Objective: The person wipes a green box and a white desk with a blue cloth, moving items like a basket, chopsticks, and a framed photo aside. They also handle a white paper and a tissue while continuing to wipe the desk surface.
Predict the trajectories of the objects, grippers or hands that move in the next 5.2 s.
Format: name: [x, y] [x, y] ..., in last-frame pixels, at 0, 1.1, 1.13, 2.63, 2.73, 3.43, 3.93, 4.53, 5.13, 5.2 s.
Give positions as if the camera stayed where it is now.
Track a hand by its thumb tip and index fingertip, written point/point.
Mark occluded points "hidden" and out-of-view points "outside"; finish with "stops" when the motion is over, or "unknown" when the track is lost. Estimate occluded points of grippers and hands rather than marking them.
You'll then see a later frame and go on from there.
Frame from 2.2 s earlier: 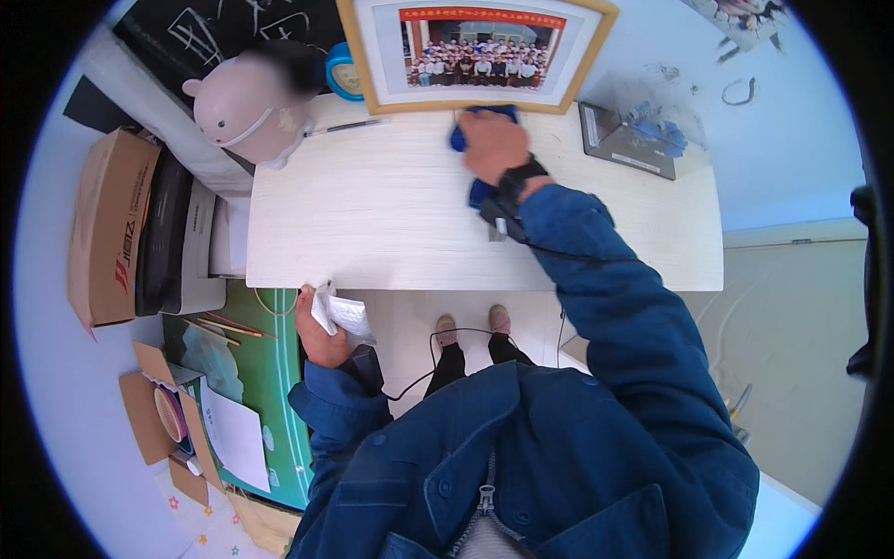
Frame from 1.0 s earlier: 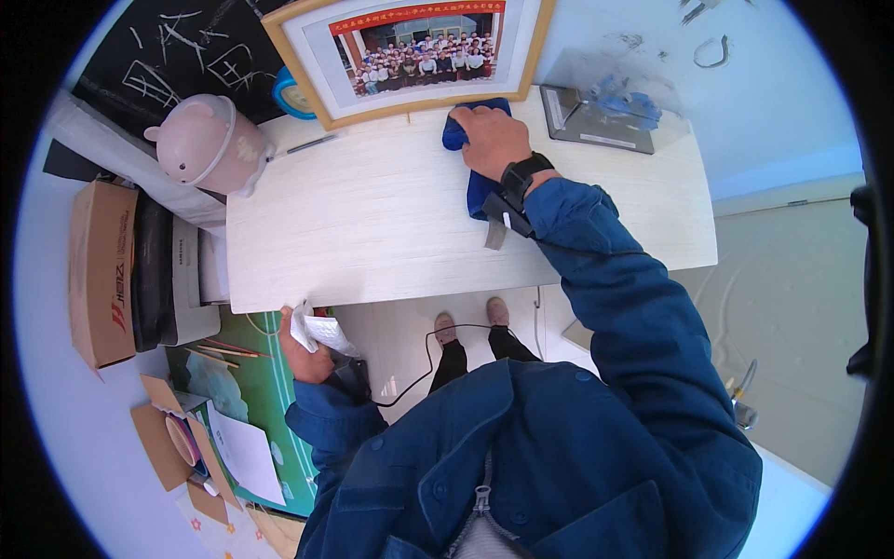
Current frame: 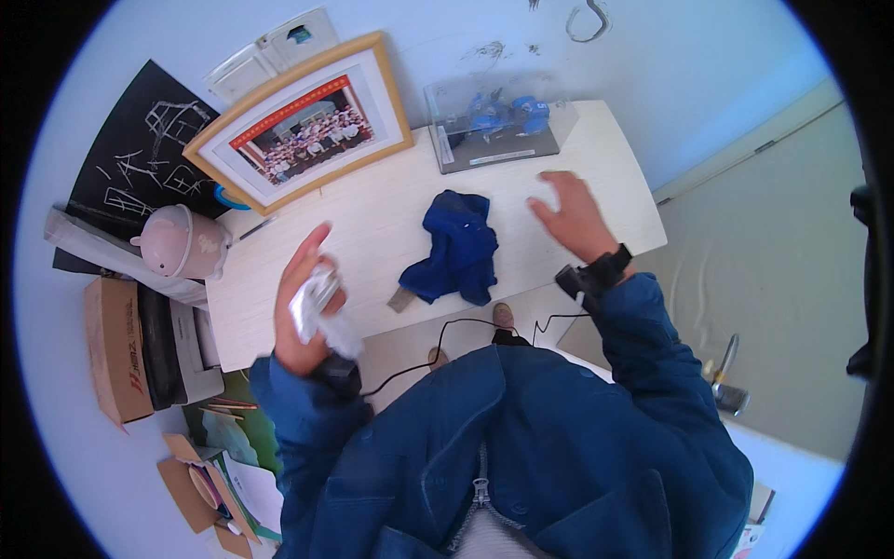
crumpled white tissue: [321, 309] [490, 195] [488, 195] [435, 202] [427, 199] [434, 199] [477, 219] [540, 261] [493, 292] [462, 296]
clear display case with blue model: [493, 123] [524, 121] [523, 121] [496, 125] [496, 125] [508, 131] [540, 148] [598, 186] stops
left hand: [308, 261]/[324, 234] [495, 162]/[495, 151] [495, 166]/[492, 153] [434, 186]/[436, 164] [423, 196]/[428, 165] [447, 196]/[431, 164] [493, 216]/[482, 188] [552, 221]/[553, 216] [497, 234]/[500, 220] [464, 244]/[472, 227]
right hand: [532, 201]/[544, 172] [579, 149]/[590, 122] [579, 150]/[589, 123] [576, 133]/[573, 115] [584, 118]/[573, 109] [585, 113]/[553, 111] [616, 142]/[592, 135] [675, 183]/[643, 172] [691, 205]/[676, 193] [695, 219]/[687, 205]

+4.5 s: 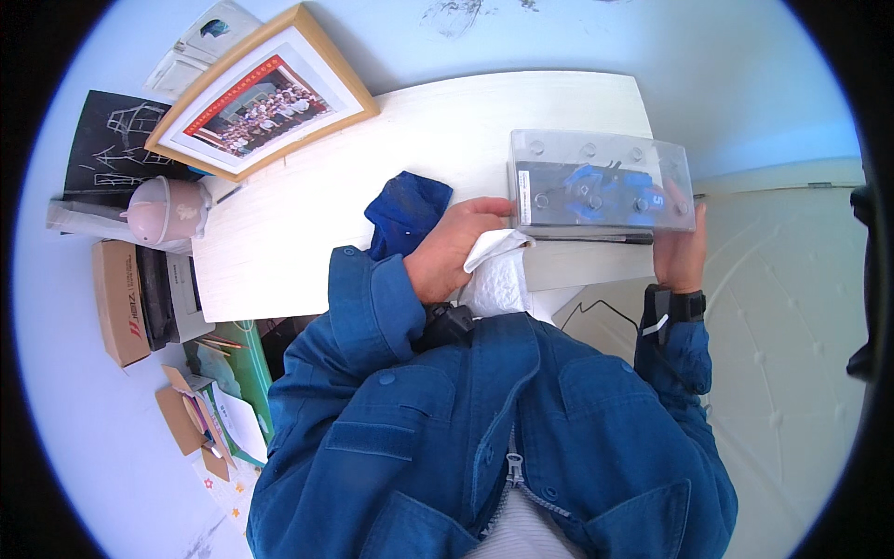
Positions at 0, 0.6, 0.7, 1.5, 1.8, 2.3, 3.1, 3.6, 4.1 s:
blue cloth: [405, 214] [405, 214] [405, 214] [423, 128] [415, 132] [353, 256] [652, 267] [625, 259] [606, 169]
crumpled white tissue: [497, 271] [427, 303] [391, 303] [311, 323] [312, 323] [303, 318] [384, 298] [480, 280] [406, 277]
clear display case with blue model: [596, 189] [595, 184] [595, 184] [595, 184] [595, 184] [595, 184] [595, 184] [560, 170] [460, 163]
left hand: [520, 228]/[528, 217] [435, 244]/[452, 220] [393, 253]/[414, 227] [290, 292]/[296, 279] [292, 292]/[298, 280] [286, 288]/[293, 278] [405, 297]/[425, 268] [488, 261]/[506, 218] [410, 267]/[422, 242]
right hand: [702, 205]/[667, 179] [715, 238]/[701, 214] [711, 263]/[708, 238] [423, 119]/[434, 90] [414, 136]/[415, 116] [371, 283]/[358, 269] [659, 254]/[686, 220] [625, 256]/[640, 197] [604, 161]/[611, 124]

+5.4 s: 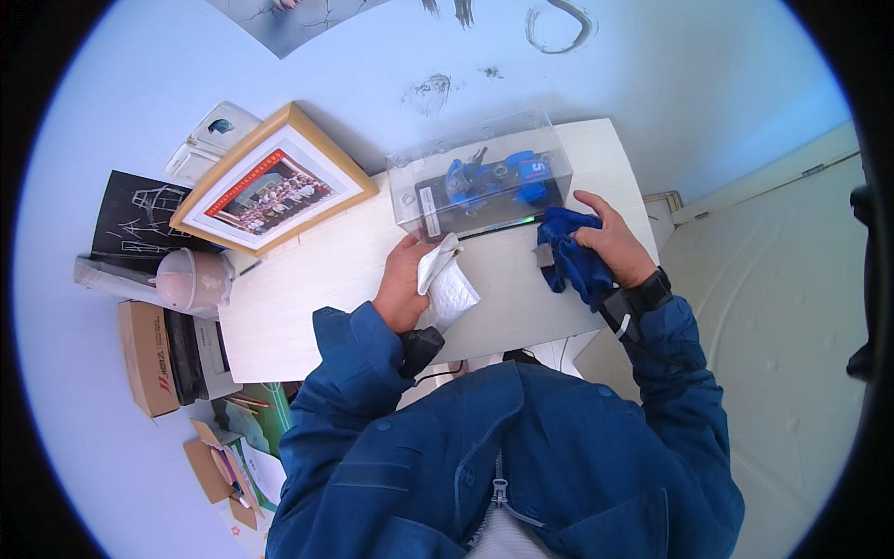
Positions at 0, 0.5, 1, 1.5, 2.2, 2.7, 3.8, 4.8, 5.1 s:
blue cloth: [573, 252] [568, 235] [637, 217] [444, 310] [512, 237] [607, 264] [558, 274] [356, 309] [348, 319]
crumpled white tissue: [446, 281] [459, 254] [456, 242] [361, 317] [305, 373] [305, 373] [301, 372] [251, 327] [264, 274]
clear display case with blue model: [481, 182] [488, 151] [496, 146] stops
left hand: [449, 269]/[452, 240] [457, 226]/[463, 206] [454, 253]/[452, 202] [375, 316]/[375, 282] [310, 374]/[304, 344] [315, 376]/[303, 342] [304, 364]/[304, 345] [257, 327]/[243, 298] [261, 283]/[248, 254]
right hand: [577, 235]/[573, 195] [573, 215]/[575, 177] [651, 196]/[655, 174] [458, 321]/[450, 292] [525, 236]/[542, 205] [618, 257]/[633, 236] [574, 295]/[582, 267] [399, 305]/[387, 283] [360, 209]/[373, 167]

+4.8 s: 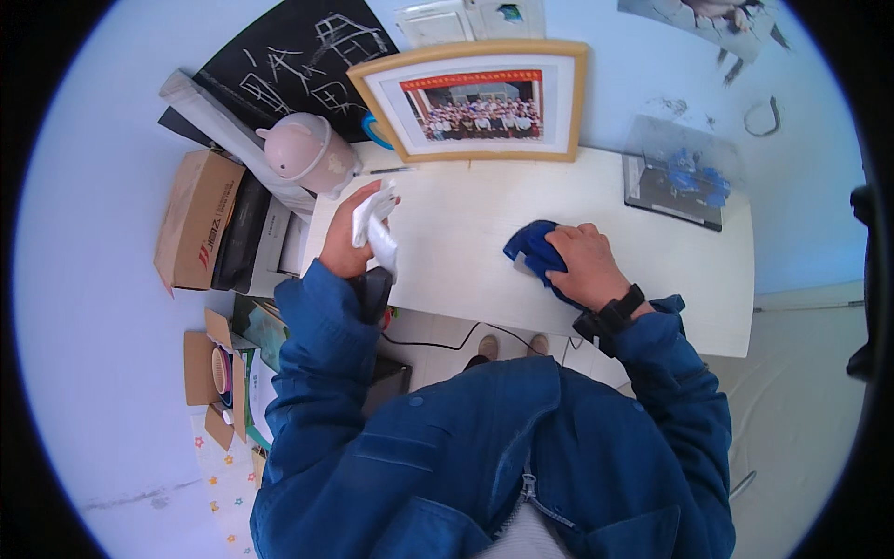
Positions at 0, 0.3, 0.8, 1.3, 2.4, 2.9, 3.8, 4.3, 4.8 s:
blue cloth: [539, 253] [544, 257] [544, 257] [544, 257] [544, 257] [528, 251] [471, 180] [474, 181] [494, 145]
crumpled white tissue: [376, 228] [407, 182] [422, 171] [422, 165] [313, 326] [300, 344] [303, 352] stops
wooden framed group photo: [475, 108] [475, 108] [489, 110] [487, 110] [373, 255] [367, 276] [365, 280] stops
left hand: [384, 230]/[382, 193] [398, 191]/[399, 154] [396, 133]/[386, 118] [398, 128]/[398, 113] [296, 284]/[300, 277] [277, 307]/[281, 301] [275, 318]/[282, 319] stops
right hand: [557, 270]/[554, 244] [568, 166]/[590, 137] [577, 120]/[592, 103] [580, 115]/[589, 115] [477, 256]/[492, 206] [542, 273]/[535, 234] [491, 194]/[478, 188] [488, 195]/[478, 187] [509, 159]/[503, 152]

